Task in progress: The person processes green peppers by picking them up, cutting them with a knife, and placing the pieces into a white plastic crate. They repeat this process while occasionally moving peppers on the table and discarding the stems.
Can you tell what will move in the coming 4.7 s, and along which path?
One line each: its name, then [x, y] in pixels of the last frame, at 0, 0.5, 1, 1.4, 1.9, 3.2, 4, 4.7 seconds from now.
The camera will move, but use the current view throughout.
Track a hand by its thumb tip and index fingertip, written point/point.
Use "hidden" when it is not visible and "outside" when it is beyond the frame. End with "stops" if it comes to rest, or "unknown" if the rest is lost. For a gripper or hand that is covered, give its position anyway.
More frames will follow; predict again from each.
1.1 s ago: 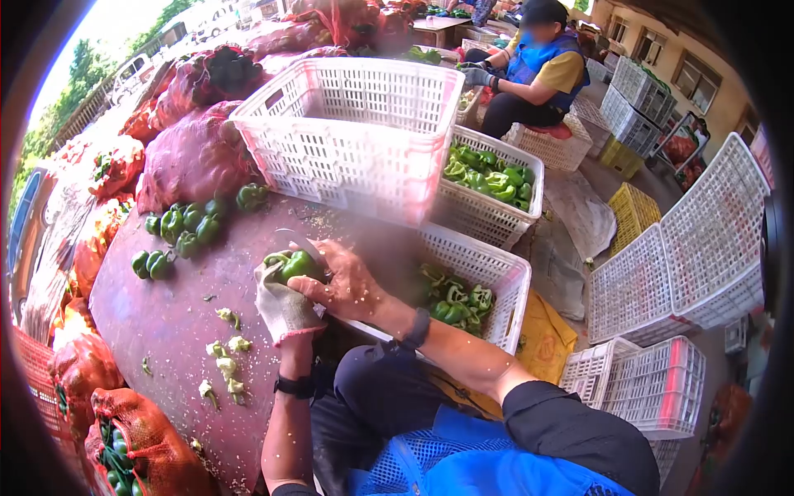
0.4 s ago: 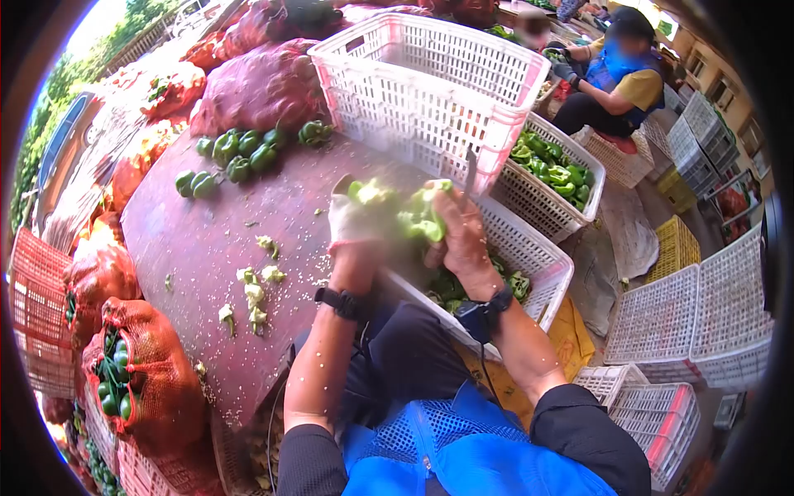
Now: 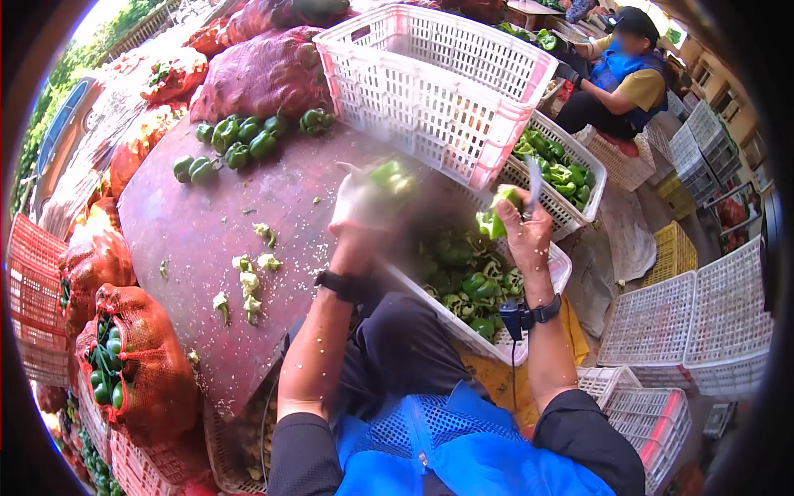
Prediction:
small knife: [533, 182] hidden hidden hidden [345, 146] [324, 166] [344, 181] [367, 198]
green bell pepper: [392, 181] [418, 204] [418, 210] [449, 249] hidden hidden hidden hidden
green bell pepper: [315, 122] [315, 122] [315, 122] [315, 122] [315, 122] [346, 205] [339, 209] [345, 217]
left hand: [378, 171]/[399, 173] [423, 215]/[415, 213] [402, 216]/[401, 215] [402, 180]/[410, 185] [244, 240]/[246, 240] [307, 185]/[311, 169] [316, 199]/[310, 185] [310, 197]/[331, 189]
right hand: [503, 203]/[506, 186] [431, 216]/[421, 196] [439, 201]/[447, 183] [442, 189]/[450, 169] [340, 172]/[348, 155] [323, 180]/[322, 196] [358, 240]/[368, 246] [361, 246]/[355, 196]

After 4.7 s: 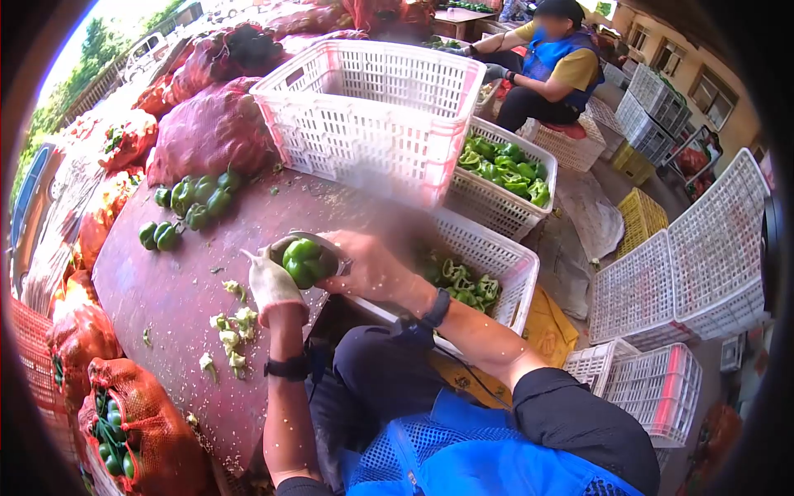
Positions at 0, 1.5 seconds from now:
green bell pepper: [306, 262] [350, 236]
left hand: [269, 249]/[287, 237] [329, 227]/[351, 231]
right hand: [322, 288]/[308, 242] [370, 255]/[369, 234]

